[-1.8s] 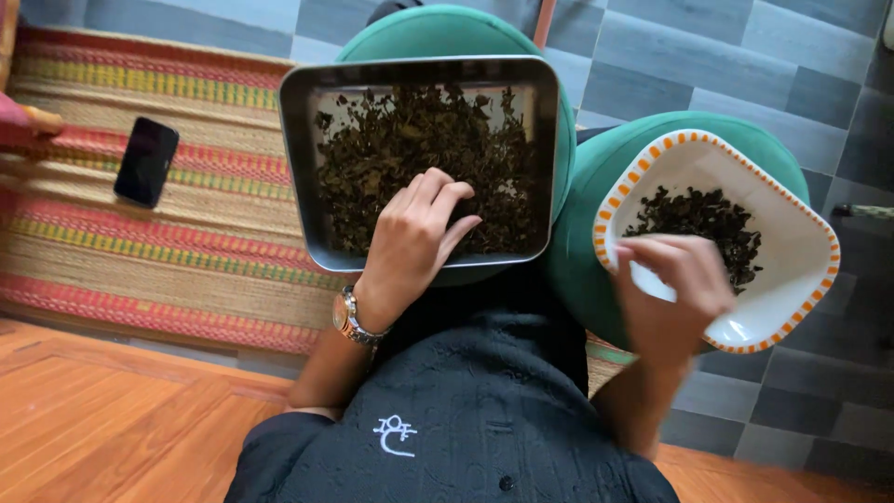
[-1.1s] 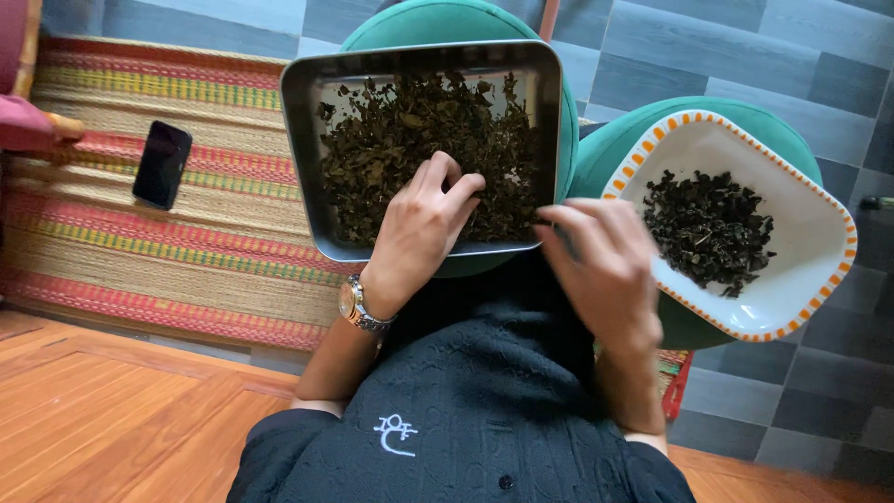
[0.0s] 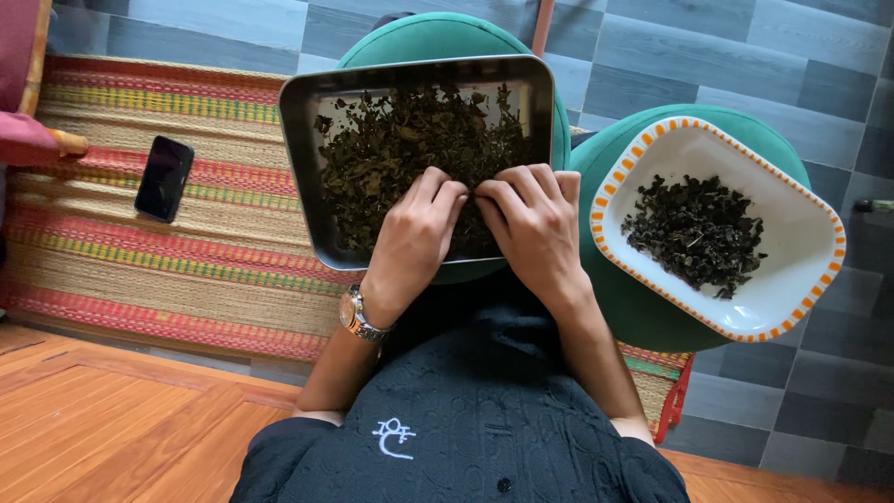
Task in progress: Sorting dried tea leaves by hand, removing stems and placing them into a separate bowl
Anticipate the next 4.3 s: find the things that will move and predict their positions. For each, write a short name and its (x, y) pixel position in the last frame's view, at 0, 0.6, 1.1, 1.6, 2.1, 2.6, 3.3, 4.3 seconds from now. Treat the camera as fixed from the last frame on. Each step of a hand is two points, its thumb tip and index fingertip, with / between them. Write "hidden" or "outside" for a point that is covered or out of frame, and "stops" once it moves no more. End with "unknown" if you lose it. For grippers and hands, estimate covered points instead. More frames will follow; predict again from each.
dried tea leaf sprig: (471, 194) (473, 193) (468, 198) (503, 209) (748, 241) hidden hidden hidden
left hand: (465, 196)/(463, 195) (466, 197)/(464, 192) (467, 200)/(463, 201) (469, 197)/(456, 201) (450, 218)/(434, 189) (439, 207)/(441, 205) (451, 214)/(425, 207) (460, 203)/(468, 178)
right hand: (478, 192)/(479, 191) (479, 189)/(479, 187) (473, 193)/(476, 194) (509, 207)/(509, 206) (756, 245)/(754, 242) (690, 230)/(697, 228) (482, 205)/(484, 186) (473, 198)/(467, 182)

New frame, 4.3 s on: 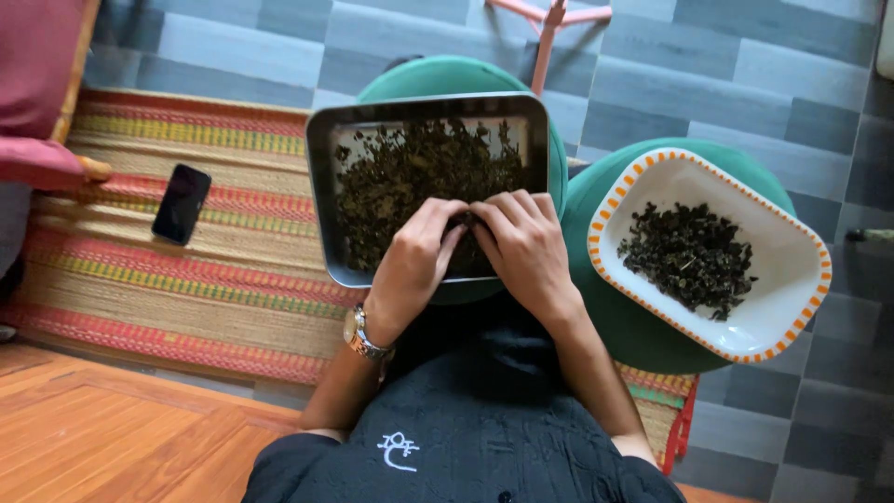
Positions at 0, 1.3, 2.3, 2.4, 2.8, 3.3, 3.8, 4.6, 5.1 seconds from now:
dried tea leaf sprig: (468, 215) (468, 218) (470, 220) (470, 220) (468, 222) (469, 221) (472, 220) (472, 229) (748, 268)
left hand: (463, 227)/(471, 204) (465, 226)/(467, 219) (459, 217)/(462, 211) (458, 218)/(461, 212) (465, 219)/(468, 221) (465, 220)/(459, 227) (470, 219)/(470, 213) (466, 225)/(461, 229) (480, 247)/(478, 204)
right hand: (476, 222)/(471, 207) (477, 223)/(468, 205) (485, 211)/(482, 209) (478, 217)/(478, 211) (471, 219)/(469, 211) (476, 215)/(473, 217) (478, 215)/(475, 216) (478, 226)/(478, 225) (757, 273)/(757, 272)

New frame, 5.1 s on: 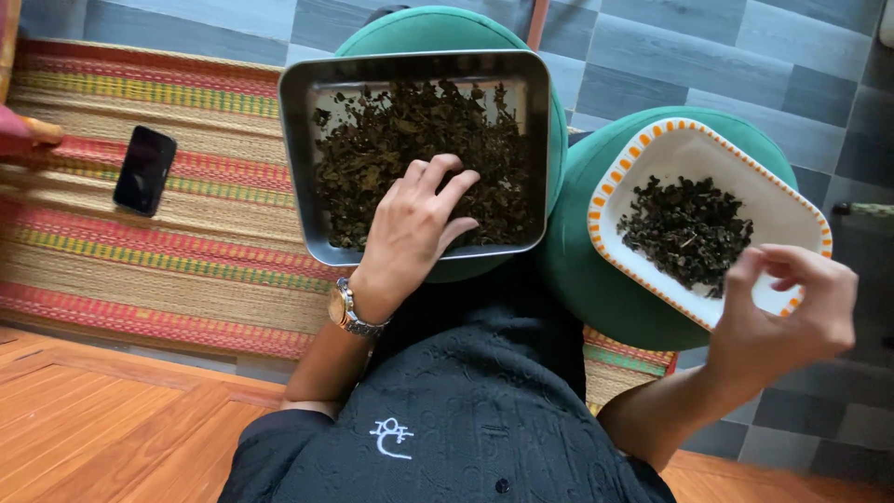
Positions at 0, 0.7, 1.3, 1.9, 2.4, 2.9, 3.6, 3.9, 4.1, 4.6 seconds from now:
left hand: (474, 222)/(473, 176) (461, 195)/(456, 186) (459, 184)/(457, 178) (449, 183)/(454, 162) (458, 186)/(456, 169) (463, 194)/(469, 189) (457, 176)/(433, 141) (454, 191)/(441, 132) (456, 198)/(460, 147) (455, 192)/(462, 162)
right hand: (765, 253)/(766, 252) (494, 185)/(487, 162) (491, 171)/(482, 165) (493, 173)/(481, 167) (487, 180)/(478, 180) (469, 187)/(473, 189) (472, 186)/(472, 175) (472, 189)/(470, 133) (473, 190)/(467, 148) (473, 182)/(464, 167)

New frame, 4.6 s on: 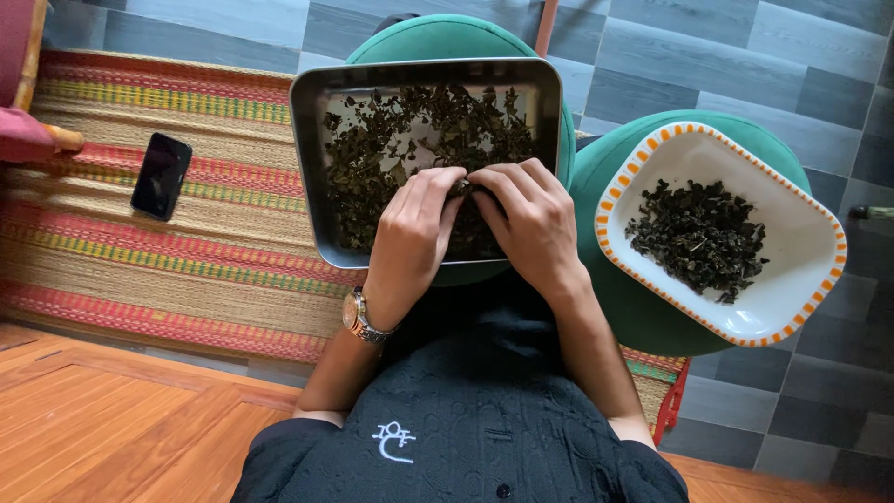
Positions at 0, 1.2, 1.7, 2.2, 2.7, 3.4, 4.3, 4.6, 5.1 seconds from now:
thin dried tea stem: (462, 186) (471, 188) (720, 246) (769, 261) (757, 255) hidden hidden hidden hidden
left hand: (460, 196)/(466, 167) (456, 192)/(463, 182) (449, 199)/(461, 185) (443, 186)/(463, 179) (443, 187)/(465, 180) (426, 189)/(454, 173) (462, 198)/(457, 187) stops
right hand: (476, 187)/(468, 172) (483, 188)/(480, 185) (749, 251)/(730, 248) (788, 265)/(755, 270) (767, 254)/(764, 262) (711, 237)/(727, 248) (485, 203)/(481, 180) (478, 196)/(471, 180) (477, 194)/(472, 182)

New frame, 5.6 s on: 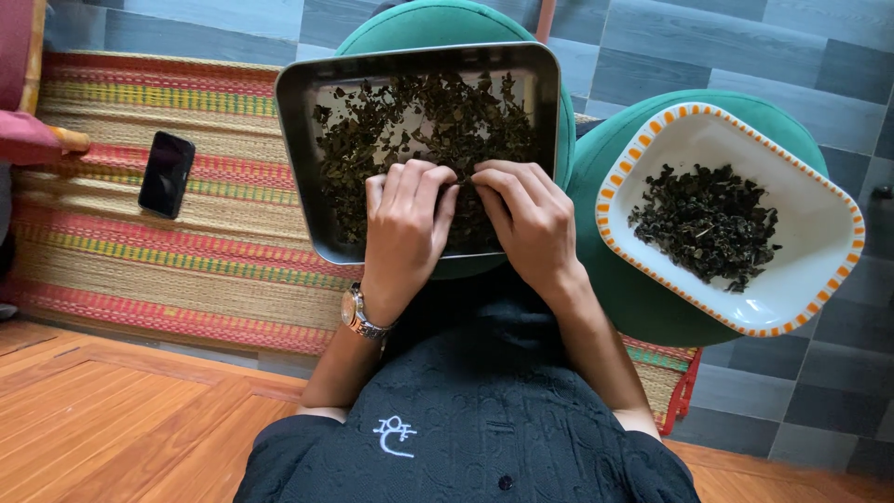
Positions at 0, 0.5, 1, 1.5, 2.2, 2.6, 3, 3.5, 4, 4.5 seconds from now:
right hand: (477, 178)/(470, 176) (485, 187)/(475, 179) (478, 190)/(474, 182) (470, 194)/(470, 188) (472, 193)/(475, 193) (474, 192)/(479, 193) (475, 192)/(481, 192) (477, 194)/(480, 193) (474, 190)/(479, 194) (474, 193)/(472, 190)

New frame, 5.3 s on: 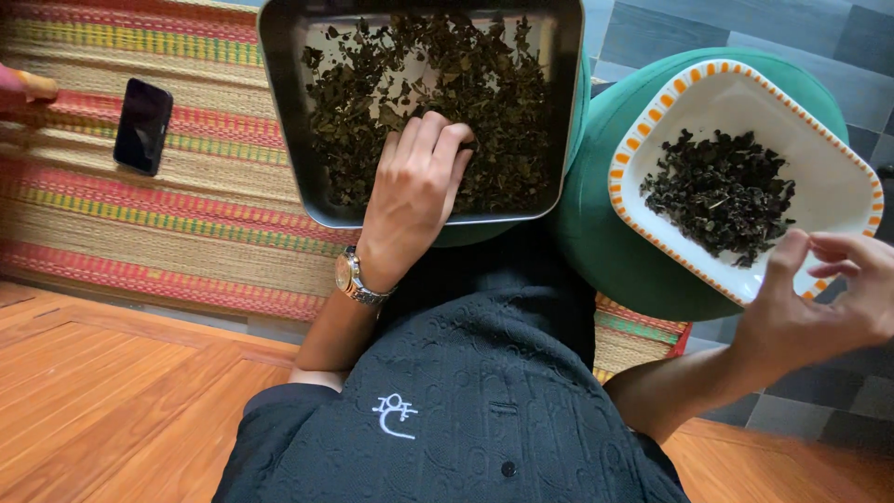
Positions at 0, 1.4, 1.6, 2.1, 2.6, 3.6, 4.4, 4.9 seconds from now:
dried tea leaf sprig: hidden (490, 151) (498, 159) (796, 221) hidden hidden hidden hidden
left hand: (467, 151)/(465, 141) (491, 176)/(482, 150) (482, 169)/(478, 146) (466, 154)/(466, 135) (468, 150)/(472, 140) (476, 162)/(470, 145) (476, 157)/(472, 115) (475, 153)/(474, 137)
right hand: (803, 238)/(816, 242) (497, 151)/(497, 149) (502, 161)/(503, 155) (804, 226)/(810, 227) (532, 190)/(531, 173) (498, 149)/(497, 135) (486, 141)/(478, 120) (488, 135)/(489, 89)

